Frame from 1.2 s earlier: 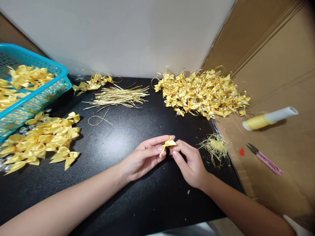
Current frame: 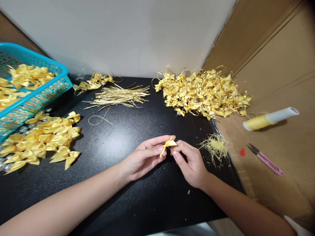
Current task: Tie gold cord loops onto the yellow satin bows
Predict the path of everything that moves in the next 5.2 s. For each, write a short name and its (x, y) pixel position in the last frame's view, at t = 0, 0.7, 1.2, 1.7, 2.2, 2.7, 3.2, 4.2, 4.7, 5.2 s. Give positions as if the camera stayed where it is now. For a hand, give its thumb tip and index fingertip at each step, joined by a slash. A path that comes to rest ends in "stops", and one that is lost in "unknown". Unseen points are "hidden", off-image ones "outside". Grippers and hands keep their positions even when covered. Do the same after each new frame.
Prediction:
yellow satin bow: (167, 144) (167, 145) (171, 150) (169, 150) (169, 150) (159, 137) stops
small silver bell: hidden hidden hidden hidden hidden hidden hidden (24, 156) (167, 143) (166, 147)
needle with yellow thread: hidden hidden hidden (183, 153) (198, 142) (177, 144) (168, 145) (168, 147) (170, 147) (170, 149)
left hand: (166, 150)/(170, 138) (166, 151)/(172, 138) (171, 154)/(176, 143) (172, 153)/(177, 145) (169, 153)/(177, 147) (155, 142)/(165, 133) (18, 147)/(21, 141) (35, 159)/(29, 156) (169, 143)/(169, 139) (170, 152)/(168, 144)
right hand: (175, 153)/(171, 160) (172, 153)/(168, 158) (171, 152)/(168, 159) (174, 148)/(171, 146) (219, 135)/(217, 140) (190, 139)/(189, 140) (176, 148)/(177, 147) (173, 150)/(172, 147) (172, 151)/(169, 152) (171, 153)/(168, 156)

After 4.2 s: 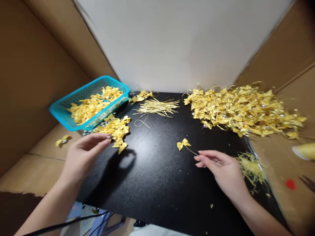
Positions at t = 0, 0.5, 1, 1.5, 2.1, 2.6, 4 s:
yellow satin bow: (184, 144) (184, 144) (184, 144) (184, 144) (184, 144) (184, 144) (193, 153)
small silver bell: (109, 138) (193, 149) (192, 152) (196, 157) (195, 157) (190, 156) (195, 159)
needle with yellow thread: (193, 153) (195, 153) (195, 156) hidden hidden (194, 150) (207, 171)
left hand: (113, 140)/(110, 138) (195, 149)/(195, 146) (196, 157)/(194, 151) (196, 161)/(200, 156) (192, 154)/(195, 155) (188, 147)/(191, 147) (190, 155)/(188, 153)
right hand: (199, 156)/(197, 154) (197, 157)/(194, 158) (196, 160)/(193, 161) (195, 160)/(198, 156) (192, 158)/(191, 155) (191, 157)/(189, 153) (204, 151)/(207, 163)

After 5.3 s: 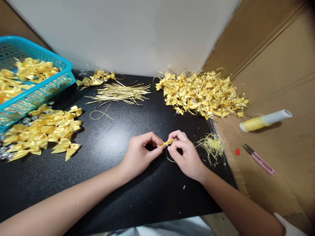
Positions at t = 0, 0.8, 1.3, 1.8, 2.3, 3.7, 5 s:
yellow satin bow: (167, 143) (167, 143) (167, 143) (167, 144) (169, 147) (169, 146) (171, 151)
needle with yellow thread: (169, 158) (169, 158) (168, 154) (169, 157) (171, 156) (180, 142) (192, 134)
left hand: (164, 147)/(161, 149) (163, 147)/(163, 150) (162, 147)/(162, 150) (163, 147)/(163, 151) (165, 150)/(166, 155) (166, 148)/(166, 150) (171, 151)/(169, 153)
right hand: (169, 147)/(175, 158) (168, 145)/(172, 155) (169, 148)/(173, 158) (169, 145)/(173, 153) (168, 145)/(168, 146) (185, 129)/(183, 132) (207, 118)/(214, 119)

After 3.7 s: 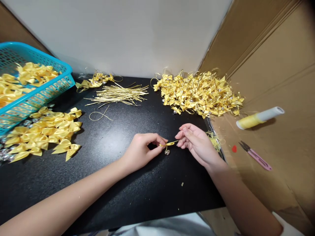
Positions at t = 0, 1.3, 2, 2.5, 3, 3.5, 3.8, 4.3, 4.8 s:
small silver bell: (167, 152) (165, 153) (165, 149) (165, 153) (164, 150) (162, 148) (161, 149) (163, 146) (163, 144)
needle with yellow thread: (177, 140) (189, 133) (184, 136) (183, 142) (185, 146) (174, 150) hidden hidden hidden
left hand: (164, 146)/(164, 149) (168, 149)/(167, 151) (168, 149)/(168, 150) (169, 156)/(166, 154) (166, 150)/(165, 145) (164, 142)/(163, 144) (165, 143)/(159, 143) (168, 150)/(167, 144) (164, 149)/(162, 142)
right hand: (182, 128)/(180, 130) (203, 116)/(209, 117) (196, 119)/(201, 117) (187, 126)/(188, 121) (188, 127)/(189, 126) (173, 138)/(177, 139) (164, 147)/(170, 150) (166, 144)/(172, 147) (166, 144)/(171, 147)

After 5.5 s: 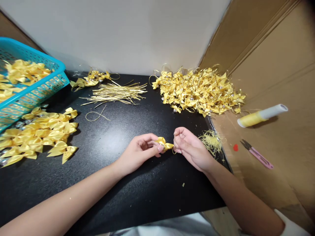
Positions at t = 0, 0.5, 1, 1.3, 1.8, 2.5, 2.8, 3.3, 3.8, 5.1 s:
yellow satin bow: (165, 144) (161, 146) (169, 163) (167, 156) (167, 161) (158, 151) (156, 156) (158, 163) (154, 155) (154, 155)
small silver bell: (162, 148) (159, 149) (161, 153) (163, 157) (157, 153) (150, 149) (152, 151) (154, 154) (155, 156) (155, 156)
needle with yellow thread: (174, 151) (176, 146) (181, 147) (179, 145) (179, 147) (182, 135) (176, 139) (155, 138) (154, 125) (154, 125)
left hand: (166, 148)/(163, 147) (165, 154)/(164, 135) (170, 164)/(171, 161) (168, 152)/(168, 155) (168, 163)/(169, 161) (161, 156)/(162, 149) (155, 154)/(160, 151) (166, 169)/(160, 156) (109, 127)/(107, 117) (139, 115)/(138, 123)
right hand: (174, 140)/(174, 138) (187, 125)/(188, 126) (189, 121)/(192, 122) (190, 123)/(191, 123) (189, 123)/(191, 125) (193, 119)/(193, 121) (181, 118)/(183, 121) (151, 115)/(152, 119) (136, 108)/(138, 106) (156, 115)/(157, 114)

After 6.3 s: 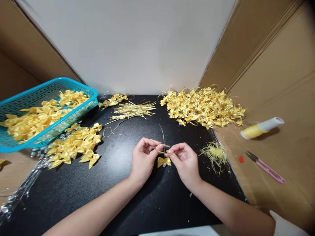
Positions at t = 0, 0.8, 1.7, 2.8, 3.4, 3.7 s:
gold cord piece: (163, 152) (168, 153) (162, 164) (167, 151) (170, 151) (167, 151)
left hand: (164, 146)/(155, 146) (166, 153)/(162, 153) (157, 149)/(160, 149) (163, 151)/(162, 147) (168, 153)/(163, 152) (166, 152)/(160, 150)
right hand: (169, 152)/(174, 152) (169, 150)/(171, 146) (165, 162)/(162, 162) (174, 152)/(174, 154) (174, 148)/(180, 151) (172, 149)/(178, 152)

